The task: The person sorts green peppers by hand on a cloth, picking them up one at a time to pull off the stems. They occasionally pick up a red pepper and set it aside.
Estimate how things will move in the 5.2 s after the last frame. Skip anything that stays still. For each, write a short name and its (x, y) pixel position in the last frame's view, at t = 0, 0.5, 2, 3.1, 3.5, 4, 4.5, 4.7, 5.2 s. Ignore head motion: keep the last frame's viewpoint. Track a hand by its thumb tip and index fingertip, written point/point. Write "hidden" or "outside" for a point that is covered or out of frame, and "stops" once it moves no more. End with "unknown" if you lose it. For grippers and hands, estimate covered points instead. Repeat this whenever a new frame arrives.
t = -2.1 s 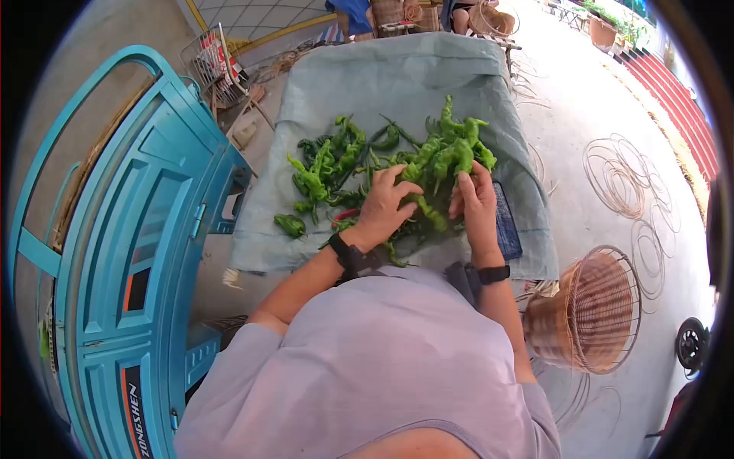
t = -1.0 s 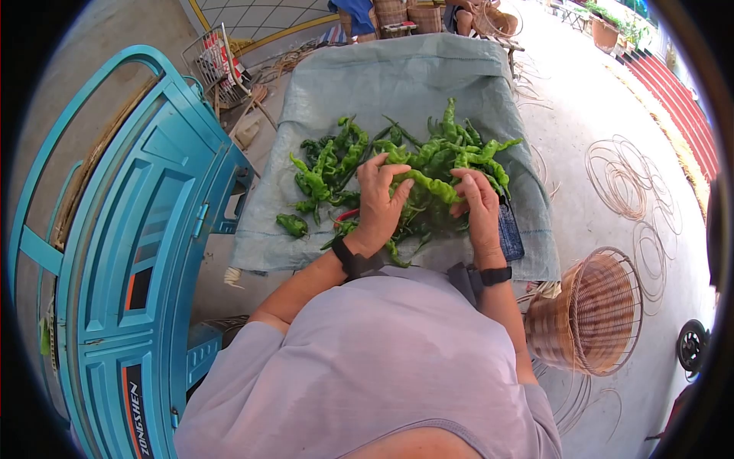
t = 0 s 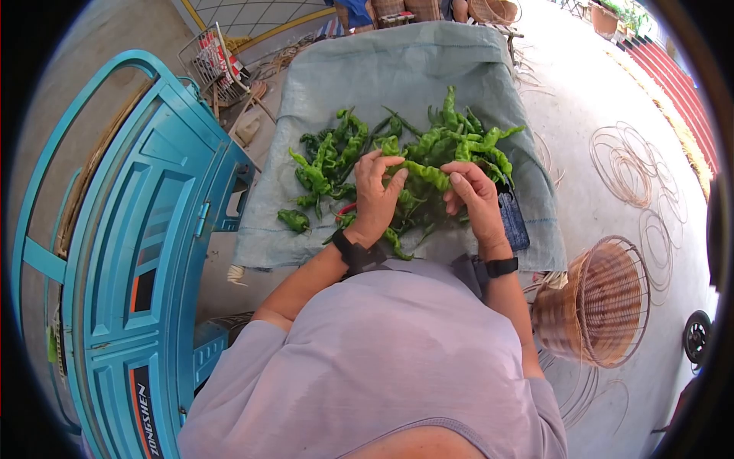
left hand: (405, 172)/(400, 160) (407, 177)/(401, 164) (410, 184)/(409, 170) stops
right hand: (453, 175)/(444, 169) (458, 171)/(448, 168) (457, 173)/(447, 170) (452, 180)/(440, 178) (451, 181)/(441, 179) (450, 182)/(442, 180) (446, 189)/(439, 179) (446, 188)/(439, 179) (454, 179)/(439, 173)

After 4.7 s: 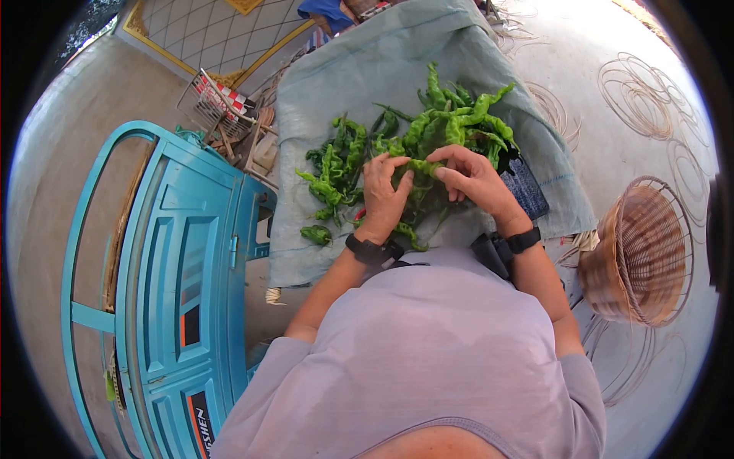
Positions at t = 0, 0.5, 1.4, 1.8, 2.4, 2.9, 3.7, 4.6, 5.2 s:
right hand: (439, 172)/(432, 164) (445, 160)/(430, 158) (447, 156)/(432, 153) (450, 154)/(434, 153) (446, 161)/(432, 154) (446, 162)/(432, 157) unknown

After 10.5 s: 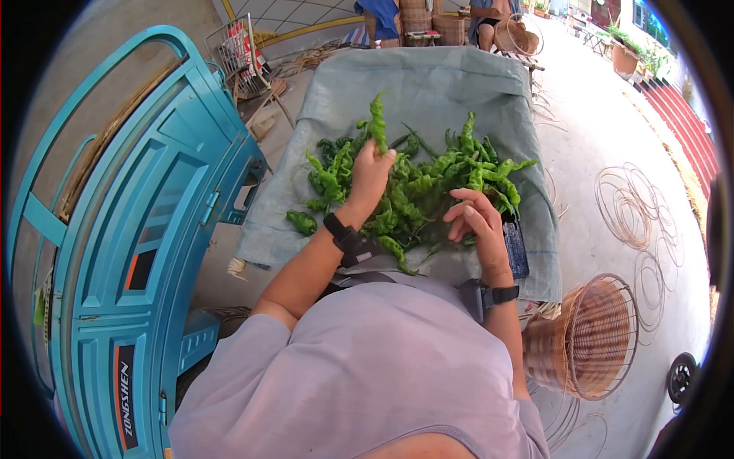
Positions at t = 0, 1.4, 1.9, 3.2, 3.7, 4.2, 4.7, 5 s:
slender green pepper: hidden (385, 125) (451, 213) hidden hidden hidden hidden hidden
left hand: (391, 148)/(381, 137) (387, 160)/(385, 132) (439, 222)/(445, 200) (362, 176)/(354, 153) (365, 175)/(367, 146) (373, 173)/(372, 144) (371, 171)/(365, 143) (370, 157)/(356, 133)
right hand: (467, 207)/(454, 194) (461, 208)/(449, 197) (470, 201)/(454, 201) (489, 196)/(473, 191) (457, 209)/(447, 206) (449, 215)/(440, 212) stops

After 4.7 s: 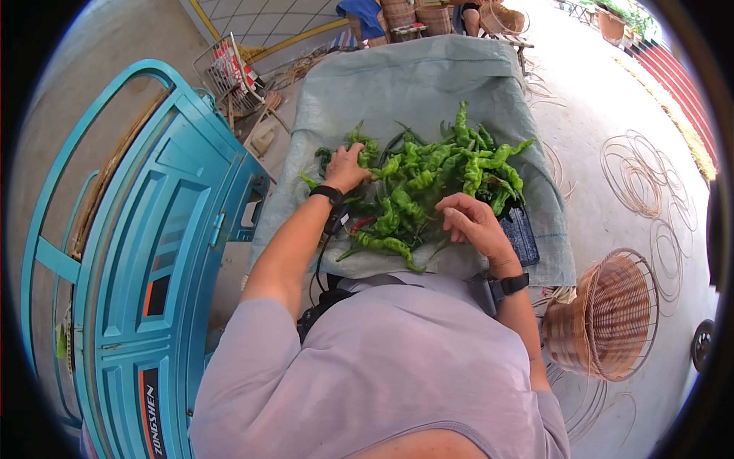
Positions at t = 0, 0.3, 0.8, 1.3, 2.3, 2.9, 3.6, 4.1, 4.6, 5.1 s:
thick green pepper: (366, 153) (353, 147) (425, 181) (441, 201) (441, 201) (442, 200) (437, 201) (421, 167) hidden hidden
thin pointed green pepper: hidden hidden hidden hidden hidden hidden hidden hidden (391, 97) (426, 128)
left hand: (370, 173)/(360, 147) (366, 160)/(350, 138) (428, 197)/(431, 166) (433, 215)/(448, 187) (433, 216)/(448, 191) (432, 215)/(447, 192) (431, 212)/(446, 186) (437, 183)/(423, 146) (424, 124)/(407, 102) (456, 160)/(461, 135)

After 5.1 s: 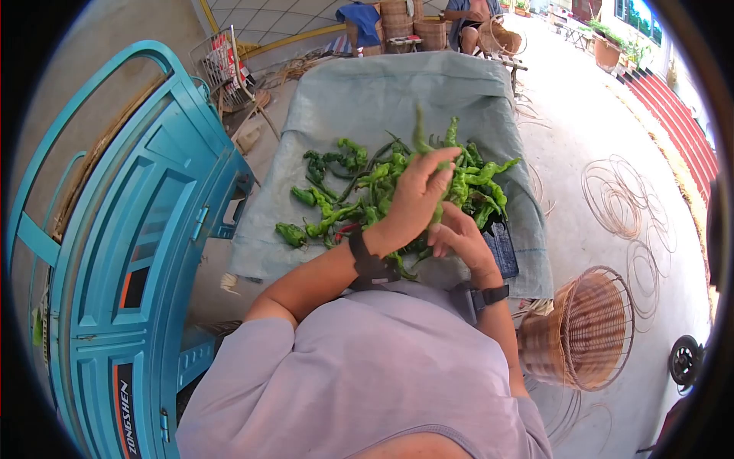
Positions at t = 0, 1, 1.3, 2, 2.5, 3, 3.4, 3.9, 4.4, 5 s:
curled light green pepper: (356, 151) (356, 151) (356, 151) (353, 159) (420, 176) (439, 173) (443, 140) hidden hidden hidden
small dark green pepper: hidden hidden hidden hidden hidden hidden hidden hidden (422, 210) (433, 144)
left hand: (448, 173)/(455, 150) (391, 142)/(388, 118) (347, 159)/(361, 137) (345, 177)/(354, 149) (405, 209)/(425, 174) (405, 206)/(408, 173) (401, 201)/(401, 192) (384, 156)/(383, 146) (411, 222)/(418, 205) (318, 176)/(318, 167)
right hand: (432, 225)/(428, 213) (459, 206)/(450, 203) (456, 208)/(446, 207) (454, 208)/(444, 208) (428, 226)/(425, 225) (444, 207)/(441, 210) (452, 179)/(449, 172) (416, 239)/(419, 220) (420, 218)/(433, 202) (438, 166)/(445, 147)

